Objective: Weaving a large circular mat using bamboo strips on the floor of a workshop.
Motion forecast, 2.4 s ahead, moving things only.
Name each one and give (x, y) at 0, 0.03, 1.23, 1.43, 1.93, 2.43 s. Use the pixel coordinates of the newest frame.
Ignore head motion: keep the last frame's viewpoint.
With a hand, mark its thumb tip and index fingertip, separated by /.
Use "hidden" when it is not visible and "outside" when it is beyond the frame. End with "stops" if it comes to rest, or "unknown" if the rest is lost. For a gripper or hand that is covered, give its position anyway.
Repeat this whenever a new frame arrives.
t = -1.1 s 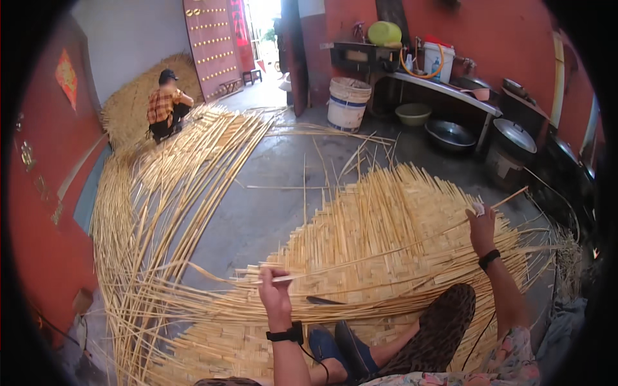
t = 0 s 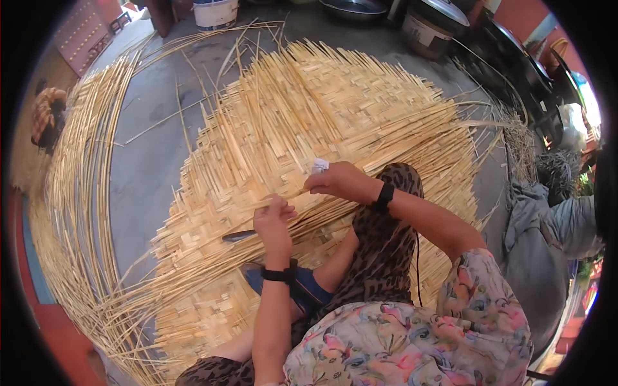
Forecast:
bunch of flat bamboo strips: hidden hidden (281, 107) (294, 110) (278, 110) hidden
left hand: (279, 200)/(279, 198) (280, 198)/(281, 197) (312, 125)/(314, 135) (299, 109)/(319, 118) (232, 149)/(234, 151) (133, 240)/(136, 233)
right hand: (313, 191)/(313, 189) (316, 189)/(316, 186) (340, 118)/(335, 122) (347, 111)/(340, 113) (349, 124)/(349, 125) (349, 140)/(349, 140)

